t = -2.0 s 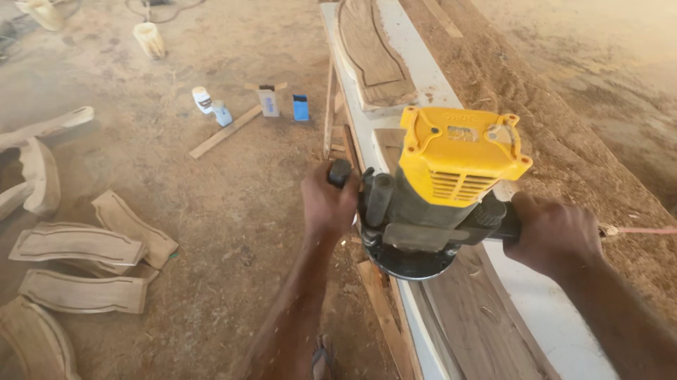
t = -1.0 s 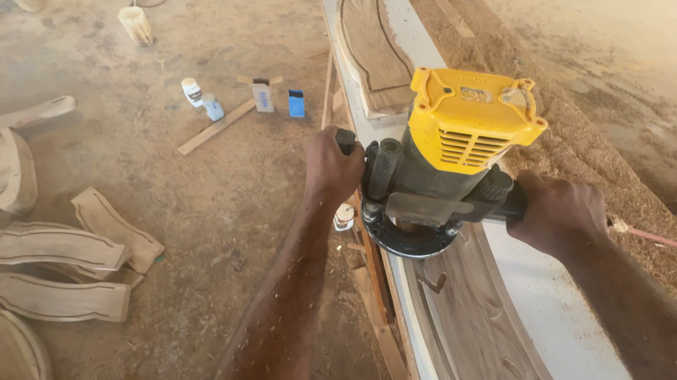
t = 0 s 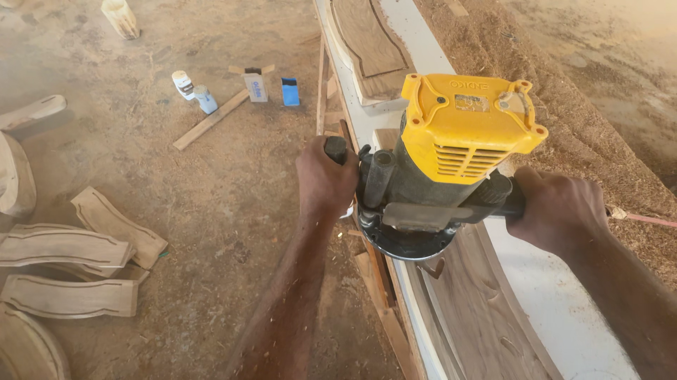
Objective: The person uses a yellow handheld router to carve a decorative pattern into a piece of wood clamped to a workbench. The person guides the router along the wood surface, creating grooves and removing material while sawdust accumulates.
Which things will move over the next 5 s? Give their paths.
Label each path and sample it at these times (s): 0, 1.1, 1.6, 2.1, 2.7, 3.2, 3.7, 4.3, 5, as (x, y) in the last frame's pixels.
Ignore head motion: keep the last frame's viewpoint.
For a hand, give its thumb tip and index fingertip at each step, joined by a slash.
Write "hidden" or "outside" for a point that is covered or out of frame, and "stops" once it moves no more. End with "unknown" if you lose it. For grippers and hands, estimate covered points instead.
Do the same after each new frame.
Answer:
yellow and black handheld router: (444, 172) (454, 195) (427, 208) (439, 214) (408, 203) (405, 197) (407, 193) (412, 188) (417, 183)
left hand: (348, 149)/(341, 153) (344, 168)/(339, 171) (333, 188)/(328, 191) (337, 196)/(333, 208) (325, 187)/(318, 185) (321, 183)/(317, 195) (320, 179)/(320, 190) (325, 172)/(324, 185) (331, 167)/(330, 176)
right hand: (515, 210)/(524, 197) (526, 225)/(535, 217) (508, 240)/(521, 221) (523, 240)/(530, 229) (495, 239)/(509, 219) (496, 234)/(506, 212) (494, 226)/(506, 207) (495, 223)/(508, 205) (497, 214)/(510, 200)

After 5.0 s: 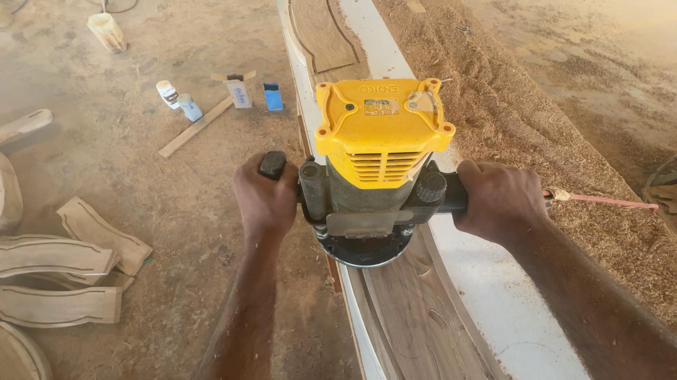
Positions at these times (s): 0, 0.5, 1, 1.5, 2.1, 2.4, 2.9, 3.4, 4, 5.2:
yellow and black handheld router: (376, 178) (383, 177) (390, 175) (393, 179) (363, 178) (359, 198) (375, 184) (368, 212) (388, 214) (403, 195)
left hand: (287, 169)/(286, 178) (292, 165)/(291, 174) (298, 163)/(297, 170) (298, 164)/(295, 172) (283, 156)/(282, 168) (275, 172)/(276, 178) (284, 167)/(281, 178) (270, 188)/(267, 201) (281, 196)/(279, 205) (299, 175)/(296, 183)
right hand: (460, 203)/(471, 188) (463, 201)/(474, 188) (470, 202)/(478, 191) (470, 205)/(482, 193) (459, 218)/(463, 200) (454, 229)/(460, 210) (463, 218)/(469, 203) (458, 236)/(469, 219) (476, 243)/(488, 228) (487, 239)/(496, 226)

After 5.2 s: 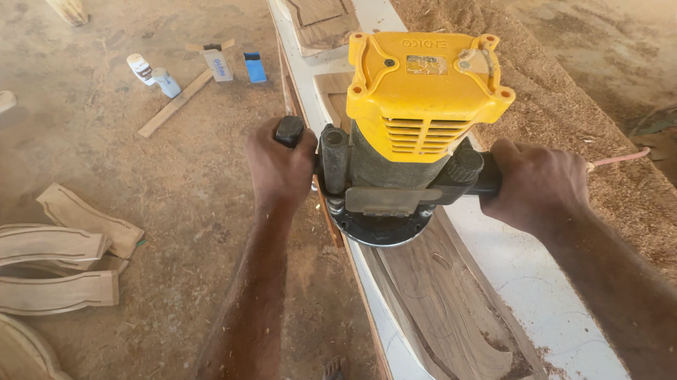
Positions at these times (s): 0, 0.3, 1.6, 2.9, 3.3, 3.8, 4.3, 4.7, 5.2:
yellow and black handheld router: (410, 149) (412, 155) (414, 176) (410, 182) (413, 179) (414, 180) (417, 179) (414, 180) (424, 178)
left hand: (305, 137)/(302, 145) (308, 141)/(304, 152) (302, 157)/(292, 173) (284, 168)/(284, 178) (286, 167)/(285, 173) (285, 168)/(283, 179) (287, 166)/(285, 180) (287, 171)/(285, 183) (292, 167)/(290, 181)
right hand: (491, 185)/(499, 172) (489, 189)/(503, 175) (488, 193)/(501, 179) (495, 191)/(500, 178) (493, 183)/(501, 179) (492, 183)/(501, 177) (492, 183)/(505, 183) (491, 180)/(500, 174) (498, 185)/(520, 188)

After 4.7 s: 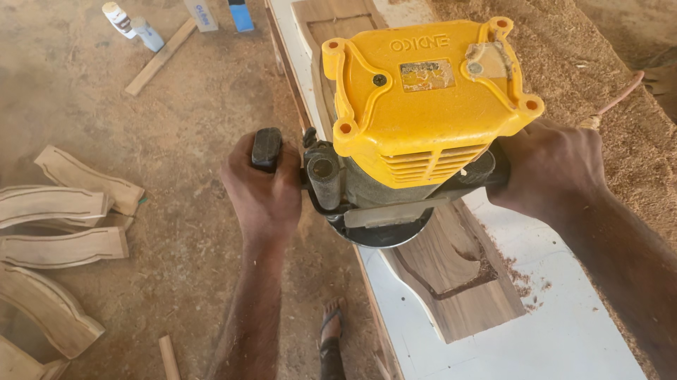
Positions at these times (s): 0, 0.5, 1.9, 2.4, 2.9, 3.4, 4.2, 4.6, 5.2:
yellow and black handheld router: (416, 157) (426, 156) (431, 157) (418, 149) (438, 122) (439, 92) (414, 60) (411, 54) (399, 53)
left hand: (287, 150)/(286, 162) (293, 147)/(291, 161) (301, 134)/(294, 147) (308, 119)/(297, 131) (311, 114)/(305, 125) (313, 99)/(311, 109) (292, 65)/(294, 76) (293, 62)/(290, 78) (288, 59)/(288, 75)
right hand: (493, 155)/(503, 150) (500, 161)/(522, 163) (512, 169)/(527, 171) (478, 200)/(524, 176) (522, 155)/(542, 158) (514, 133)/(529, 120) (487, 122)/(508, 101) (485, 114)/(502, 93) (477, 107)/(485, 84)

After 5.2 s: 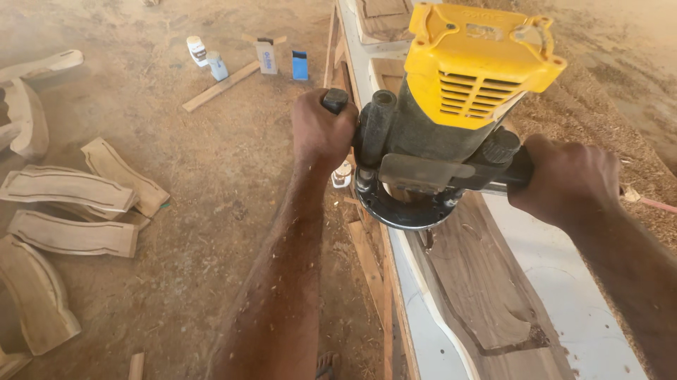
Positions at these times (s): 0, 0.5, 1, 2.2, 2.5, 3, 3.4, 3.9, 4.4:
yellow and black handheld router: (450, 121) (466, 129) (471, 129) (443, 116) (438, 121) (449, 139) (443, 119) (437, 127) (444, 151)
left hand: (346, 107)/(343, 121) (354, 112)/(353, 118) (362, 116)/(360, 120) (352, 93)/(348, 100) (348, 92)/(344, 100) (352, 109)/(350, 115) (348, 94)/(346, 102) (343, 102)/(339, 116) (350, 122)/(346, 133)
right hand: (519, 186)/(530, 165) (528, 189)/(544, 168) (527, 187)/(541, 168) (506, 176)/(517, 162) (505, 171)/(519, 158) (515, 192)/(530, 182) (505, 179)/(519, 165) (504, 187)/(517, 172) (515, 199)/(530, 187)

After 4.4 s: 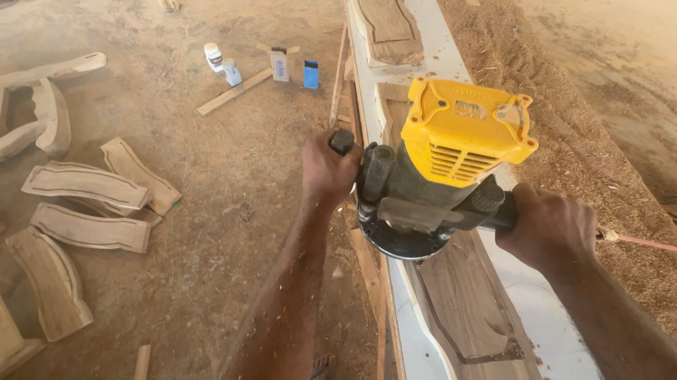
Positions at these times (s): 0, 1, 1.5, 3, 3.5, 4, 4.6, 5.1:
yellow and black handheld router: (439, 175) (462, 222) (458, 186) (445, 202) (453, 218) (465, 228) (451, 191) (453, 188)
left hand: (353, 148)/(349, 157) (362, 188)/(360, 192) (356, 161)/(354, 168) (350, 176)/(350, 183) (355, 188)/(353, 198) (358, 198)/(355, 204) (357, 163)/(352, 166) (358, 158)/(351, 160)
right hand: (505, 222)/(519, 210) (530, 265)/(545, 256) (516, 240)/(533, 230) (513, 251)/(525, 236) (522, 266)/(536, 249) (528, 267)/(544, 251) (518, 242)/(528, 230) (512, 238)/(527, 224)

